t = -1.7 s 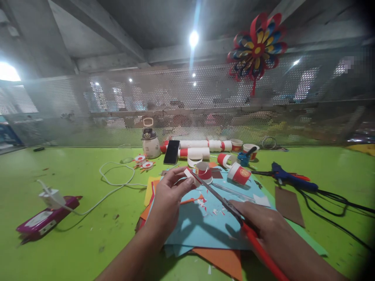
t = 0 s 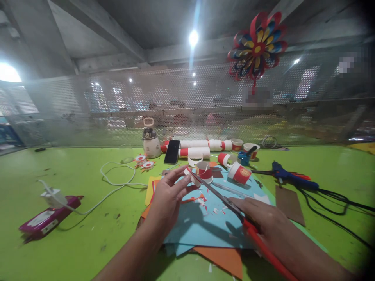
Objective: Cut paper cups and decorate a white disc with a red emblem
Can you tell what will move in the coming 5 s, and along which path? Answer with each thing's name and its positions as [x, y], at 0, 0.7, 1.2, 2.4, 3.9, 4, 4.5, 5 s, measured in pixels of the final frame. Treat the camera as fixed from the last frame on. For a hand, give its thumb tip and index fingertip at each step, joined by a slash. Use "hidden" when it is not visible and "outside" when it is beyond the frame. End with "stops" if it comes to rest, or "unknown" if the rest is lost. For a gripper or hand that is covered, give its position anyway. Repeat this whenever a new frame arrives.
right hand: [241, 218]/[225, 213] [240, 222]/[225, 216] [241, 219]/[224, 210] [235, 222]/[220, 217] [238, 223]/[225, 225] [238, 222]/[227, 227] [241, 223]/[225, 215] [239, 222]/[223, 214]

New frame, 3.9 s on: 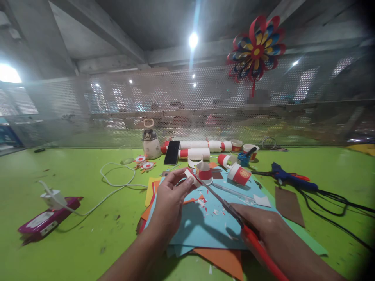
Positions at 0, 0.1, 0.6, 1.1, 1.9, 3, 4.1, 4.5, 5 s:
right hand: [238, 224]/[225, 226] [238, 223]/[227, 228] [241, 224]/[225, 216] [239, 223]/[223, 215] [236, 222]/[222, 215] [238, 222]/[223, 215] [237, 223]/[223, 212] stops

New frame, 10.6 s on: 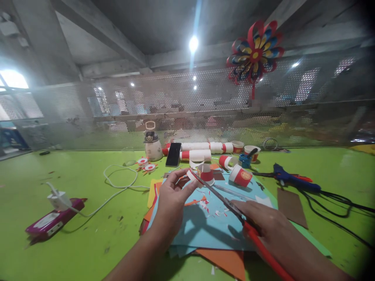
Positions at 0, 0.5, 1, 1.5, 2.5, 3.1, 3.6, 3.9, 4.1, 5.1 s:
scissors with red and yellow handles: [241, 218] [241, 219] [241, 218] [241, 218] [240, 218] [242, 204] [236, 209] [233, 211] stops
white paper cup base disc: [194, 178] [194, 178] [193, 178] [193, 177] [193, 177] [189, 177] [186, 173] [189, 175] [195, 179] [196, 180]
left hand: [199, 180]/[191, 171] [200, 180]/[192, 171] [198, 180]/[190, 170] [200, 181]/[190, 169] [201, 181]/[190, 169] [182, 172]/[183, 164] [178, 170]/[182, 165] [183, 171]/[184, 167] [193, 177]/[191, 166] [206, 191]/[195, 166]
right hand: [243, 224]/[225, 209] [241, 221]/[223, 210] [239, 223]/[220, 210] [241, 223]/[224, 212] [241, 222]/[224, 208] [245, 209]/[227, 196] [238, 211]/[229, 208] [231, 217]/[231, 210] stops

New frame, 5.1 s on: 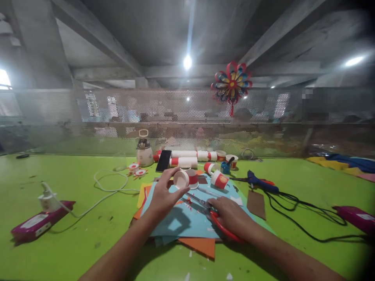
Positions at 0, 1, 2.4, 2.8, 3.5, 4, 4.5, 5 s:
scissors with red and yellow handles: [210, 208] [216, 199] stops
white paper cup base disc: [181, 180] [192, 200] [196, 221] [196, 221] [196, 220] [196, 220] [185, 202] [128, 196]
left hand: [189, 189]/[181, 169] [195, 203]/[196, 192] [183, 188]/[187, 186] [199, 211]/[198, 207] [201, 228]/[203, 211] [199, 226]/[202, 211] [192, 207]/[193, 193] [138, 197]/[136, 186]
right hand: [210, 215]/[211, 209] [221, 206]/[217, 198] [212, 204]/[205, 203] [230, 179]/[227, 187] [235, 171]/[235, 169] [232, 176]/[232, 172] [230, 177]/[231, 175] [228, 180]/[229, 181]

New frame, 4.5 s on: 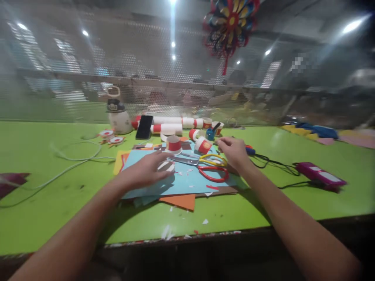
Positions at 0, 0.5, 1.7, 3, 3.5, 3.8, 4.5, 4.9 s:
white paper cup base disc: [166, 166] [98, 165] hidden hidden hidden hidden hidden [103, 172]
small red and gold emblem: hidden hidden [150, 147] [152, 139] [158, 141] [151, 144] [154, 142] [165, 150]
left hand: [174, 170]/[176, 158] [111, 165]/[109, 154] [144, 158]/[148, 154] [154, 135]/[155, 135] [157, 145]/[159, 138] [153, 134]/[154, 136] [155, 144]/[156, 136] [168, 154]/[167, 146]
right hand: [215, 142]/[216, 140] [213, 144]/[213, 146] [202, 152]/[204, 158] [199, 158]/[198, 168] [197, 161]/[201, 172] [197, 161]/[202, 172] [196, 161]/[201, 172] [214, 167]/[205, 166]

